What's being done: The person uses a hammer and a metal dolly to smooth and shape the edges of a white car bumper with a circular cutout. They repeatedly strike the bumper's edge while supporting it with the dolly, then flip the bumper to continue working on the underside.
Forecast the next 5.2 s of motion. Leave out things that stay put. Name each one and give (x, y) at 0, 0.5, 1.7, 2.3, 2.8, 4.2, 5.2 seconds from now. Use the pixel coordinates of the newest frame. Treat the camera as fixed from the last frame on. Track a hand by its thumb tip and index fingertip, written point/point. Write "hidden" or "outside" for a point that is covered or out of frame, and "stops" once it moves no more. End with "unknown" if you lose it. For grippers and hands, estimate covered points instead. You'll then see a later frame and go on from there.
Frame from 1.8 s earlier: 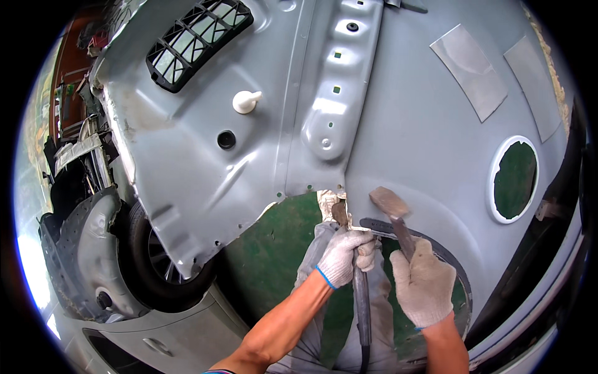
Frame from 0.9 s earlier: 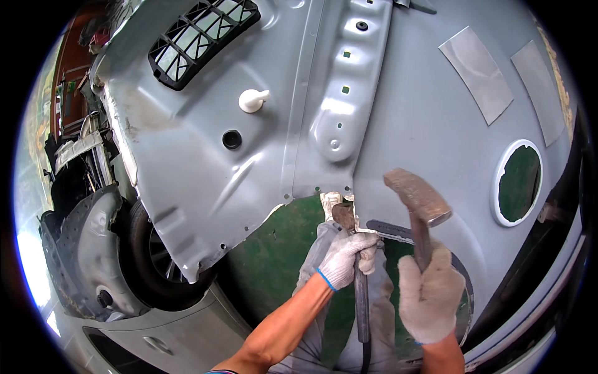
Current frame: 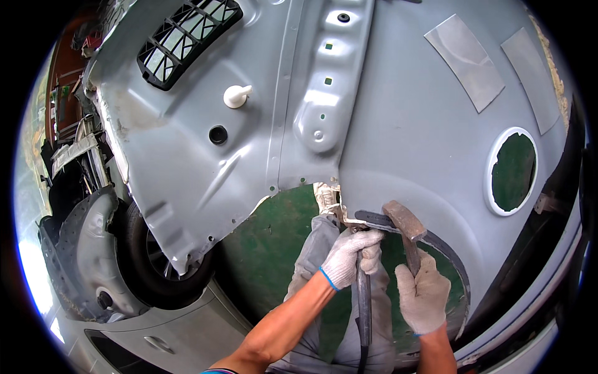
rusty cross-peen hammer: (409, 241) (428, 243) (438, 248) (437, 247) (452, 273) (447, 250) (406, 244)
steel-handled dolly hammer: (363, 272) (359, 270) (361, 270) (372, 275) (375, 277) (374, 274) (365, 268)
left hand: (376, 233)/(371, 240) (372, 232)/(362, 245) (380, 241)/(377, 245) (387, 244)/(383, 249) (394, 246)/(387, 252) (393, 246)/(388, 247) (379, 238)/(375, 244)
right hand: (400, 270)/(413, 252) (410, 267)/(421, 253) (416, 272)/(424, 259) (419, 272)/(428, 262) (419, 274)/(427, 258) (423, 272)/(431, 265) (400, 269)/(409, 257)

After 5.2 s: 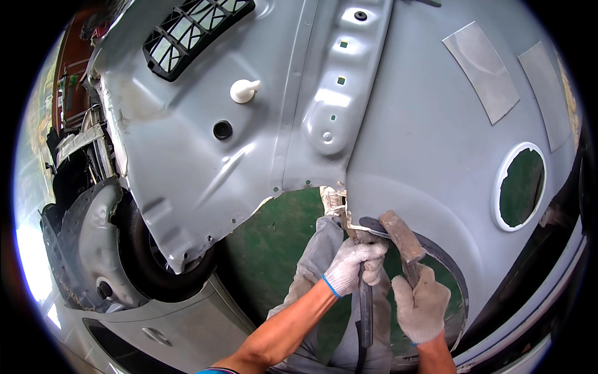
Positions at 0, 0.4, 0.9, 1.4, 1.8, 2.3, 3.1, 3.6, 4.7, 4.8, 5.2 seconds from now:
rusty cross-peen hammer: (407, 255) (395, 254) (457, 286) (441, 277) (439, 275) (458, 276) (445, 279) (451, 272) (466, 242) (491, 245) (463, 243)
steel-handled dolly hammer: (364, 276) (360, 276) (374, 281) (398, 290) (398, 290) (400, 292) (406, 295) (402, 293) (401, 279) stops
left hand: (381, 247)/(377, 252) (375, 245)/(372, 248) (391, 253)/(387, 255) (420, 262)/(412, 266) (417, 265)/(411, 268) (420, 262)/(405, 272) (426, 267)/(417, 274) (421, 265)/(413, 273) (421, 252)/(413, 258) stops
right hand: (399, 280)/(410, 268) (386, 275)/(397, 266) (431, 294)/(442, 276) (429, 294)/(439, 282) (435, 298)/(442, 285) (443, 299)/(453, 280) (433, 298)/(441, 291) (439, 297)/(444, 292) (454, 287)/(479, 251) (463, 291)/(489, 253) (452, 289)/(474, 249)

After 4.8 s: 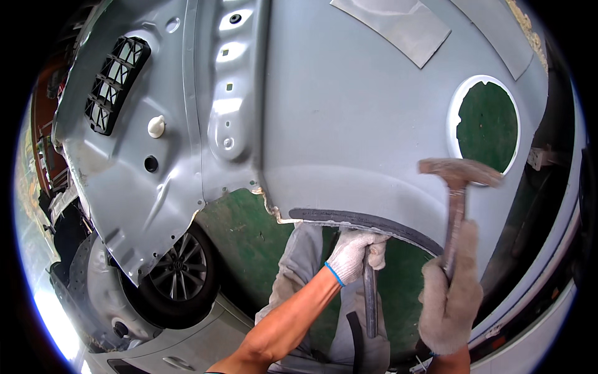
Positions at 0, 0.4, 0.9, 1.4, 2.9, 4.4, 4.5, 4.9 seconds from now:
rusty cross-peen hammer: (456, 209) (421, 214) (431, 214) (414, 230) (451, 284) (420, 258) (414, 259) (441, 289)
steel-handled dolly hammer: (368, 266) (366, 266) (365, 268) (359, 266) (325, 276) (373, 290) stops
left hand: (384, 232)/(377, 240) (383, 233)/(376, 242) (383, 235)/(376, 239) (375, 232)/(367, 235) (346, 239)/(339, 249) (401, 251)/(392, 256) stops
right hand: (432, 270)/(456, 220) (419, 269)/(436, 218) (422, 269)/(441, 219) (403, 281)/(422, 235) (423, 304)/(432, 288) (403, 287)/(415, 270) (403, 287)/(413, 270) (411, 292)/(418, 280)

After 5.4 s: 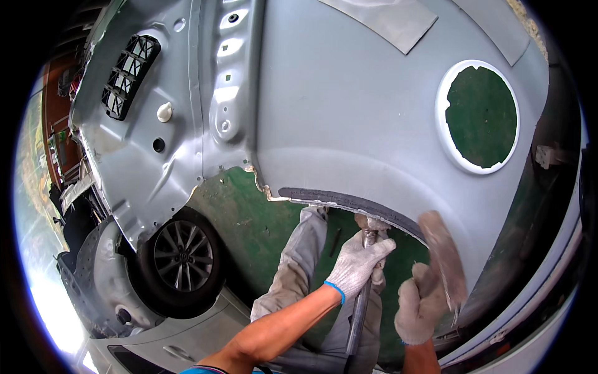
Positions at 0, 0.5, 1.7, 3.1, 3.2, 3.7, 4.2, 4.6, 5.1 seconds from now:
rusty cross-peen hammer: (437, 272) (421, 249) (420, 249) (459, 274) (464, 274) (425, 268) (433, 260) (422, 262) (437, 265)
steel-handled dolly hammer: (364, 276) (366, 273) (366, 274) (354, 273) (365, 278) (381, 285) (374, 280) stops
left hand: (391, 240)/(382, 246) (393, 239)/(384, 243) (392, 236)/(382, 242) (372, 240)/(364, 244) (385, 247)/(378, 250) (404, 253)/(395, 258) (401, 247)/(391, 251) stops
right hand: (401, 279)/(411, 262) (400, 276)/(409, 263) (408, 278)/(414, 269) (422, 299)/(432, 281) (430, 299)/(438, 285) (412, 296)/(422, 284) (413, 288)/(423, 277) (407, 287)/(418, 279) (410, 288)/(417, 283)

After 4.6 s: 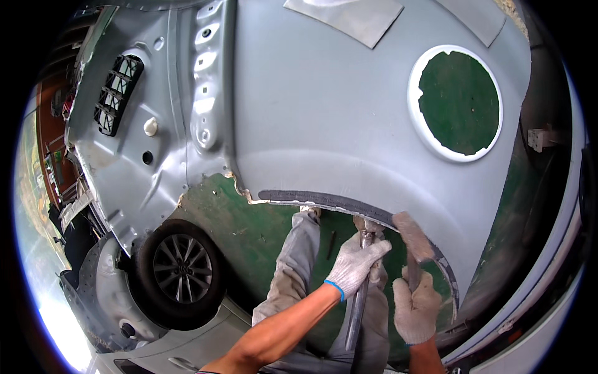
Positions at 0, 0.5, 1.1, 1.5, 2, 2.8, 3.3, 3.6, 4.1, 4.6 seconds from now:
rusty cross-peen hammer: (413, 254) (430, 257) (404, 235) (400, 206) (393, 202) (418, 187) (425, 206) (412, 201) (382, 192) (365, 181)
steel-handled dolly hammer: (363, 276) (364, 273) (361, 268) (351, 259) (346, 260) (342, 259) (341, 259) (337, 261) (323, 257) (316, 258)
left hand: (389, 239)/(381, 243) (390, 239)/(382, 244) (384, 230)/(377, 234) (372, 214)/(365, 220) (367, 214)/(358, 222) (360, 215)/(357, 223) (360, 216)/(356, 225) (356, 217)/(353, 224) (334, 217)/(334, 221) (328, 217)/(324, 222)
right hand: (399, 281)/(410, 272) (403, 282)/(411, 277) (394, 271)/(408, 257) (389, 253)/(403, 232) (389, 249)/(405, 235) (405, 246)/(410, 236) (399, 252)/(409, 246) (396, 254)/(407, 245) (363, 246)/(382, 228) (346, 237)/(366, 223)

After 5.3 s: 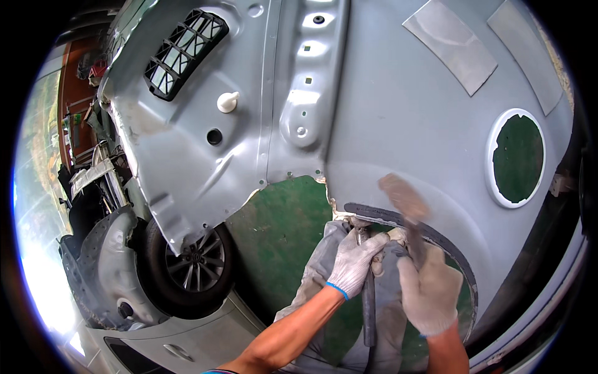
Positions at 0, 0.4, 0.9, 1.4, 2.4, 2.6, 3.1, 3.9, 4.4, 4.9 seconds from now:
rusty cross-peen hammer: (411, 223) (397, 223) (372, 207) (428, 265) (458, 267) (446, 267) (465, 276) (471, 289) (452, 287) (474, 290)
steel-handled dolly hammer: (367, 272) (362, 273) (356, 267) (359, 275) (404, 288) (404, 288) (400, 283) (414, 293) (414, 295) (418, 299)
left hand: (383, 236)/(379, 241) (377, 230)/(372, 237) (368, 231)/(363, 238) (375, 238)/(368, 241) (432, 258)/(425, 259) (434, 260)/(426, 260) (428, 259)/(420, 260) (443, 270)/(433, 267) (442, 274)/(435, 268) (448, 277)/(439, 277)
right hand: (403, 263)/(417, 252) (397, 261)/(411, 248) (375, 246)/(388, 243) (415, 295)/(427, 284) (440, 297)/(449, 288) (434, 295)/(445, 284) (440, 297)/(447, 291) (452, 309)/(461, 298) (441, 314)/(452, 298) (455, 316)/(461, 306)

